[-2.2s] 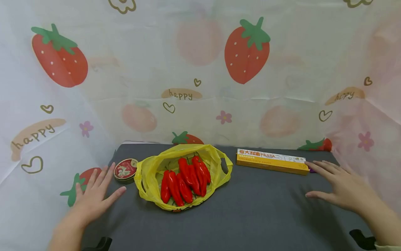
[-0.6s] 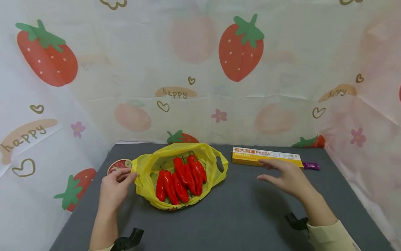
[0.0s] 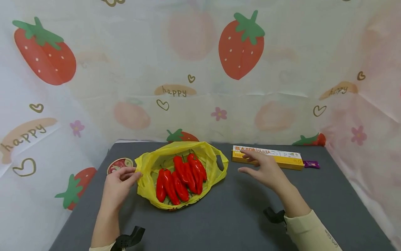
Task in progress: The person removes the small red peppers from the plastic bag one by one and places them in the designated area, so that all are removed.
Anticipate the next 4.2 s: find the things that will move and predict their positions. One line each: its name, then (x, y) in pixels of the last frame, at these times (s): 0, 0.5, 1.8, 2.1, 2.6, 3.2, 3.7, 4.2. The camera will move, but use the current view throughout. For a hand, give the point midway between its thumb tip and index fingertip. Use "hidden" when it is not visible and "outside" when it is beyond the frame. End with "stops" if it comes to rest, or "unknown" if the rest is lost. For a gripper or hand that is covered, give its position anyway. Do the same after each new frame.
small red pepper: (197, 175) (197, 175) (197, 174) (196, 174) (199, 174) (212, 173) (229, 171) (241, 170)
right hand: (234, 158) (219, 159) (193, 161) (193, 163) (195, 160) (207, 158) (223, 156) (236, 155)

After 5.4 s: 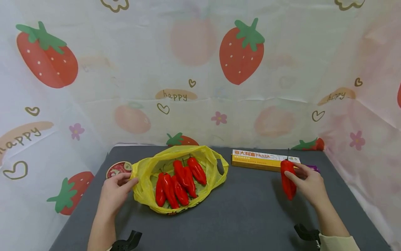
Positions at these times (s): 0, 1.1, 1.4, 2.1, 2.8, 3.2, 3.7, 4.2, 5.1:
small red pepper: (288, 179) (329, 196) (333, 200) (334, 200) (336, 207) stops
right hand: (281, 164) (318, 179) (320, 183) (321, 184) (322, 188) (318, 176) (293, 168) (272, 165) (232, 168)

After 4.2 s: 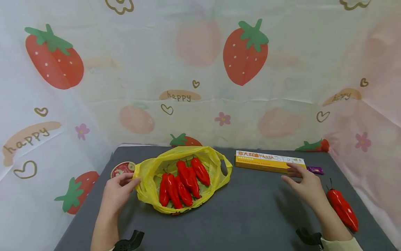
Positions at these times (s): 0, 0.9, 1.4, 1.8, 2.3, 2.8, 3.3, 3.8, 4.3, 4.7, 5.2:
small red pepper: (200, 171) (200, 171) (200, 171) (200, 171) (200, 171) (199, 170) (199, 170) (198, 175) (203, 184) (205, 186) (219, 184)
right hand: (276, 166) (236, 169) (219, 169) (207, 166) (200, 163) (197, 165) (198, 165) (197, 170) (201, 176) (203, 179) (216, 177)

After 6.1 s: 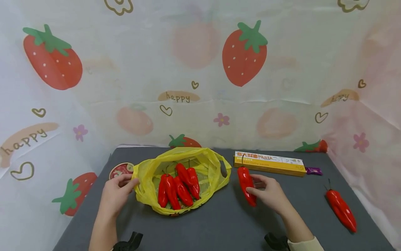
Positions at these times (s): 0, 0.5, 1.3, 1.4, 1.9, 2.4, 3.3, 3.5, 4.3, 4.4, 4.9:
small red pepper: (247, 185) (264, 185) (297, 192) (301, 194) (324, 204) (327, 208) (329, 208) (329, 208) (331, 211) stops
right hand: (242, 178) (259, 178) (289, 184) (293, 185) (313, 195) (317, 204) (317, 203) (317, 203) (293, 184) (289, 182) (269, 179)

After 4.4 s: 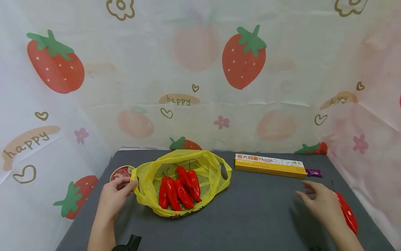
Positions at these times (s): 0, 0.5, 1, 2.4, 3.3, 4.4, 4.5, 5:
right hand: (289, 184) (270, 181) (256, 179) (216, 174) (194, 167) (192, 177) (192, 177) (194, 173)

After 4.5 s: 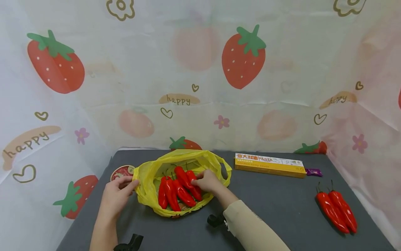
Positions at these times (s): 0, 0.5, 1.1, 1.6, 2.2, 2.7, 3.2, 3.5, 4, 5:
small red pepper: (194, 183) (196, 184) (199, 186) (202, 187) (212, 188) (224, 186) (240, 187) (251, 185) (263, 192) (291, 200)
right hand: (191, 177) (194, 173) (197, 174) (198, 175) (207, 176) (220, 173) (236, 173) (245, 172) (257, 177) (283, 186)

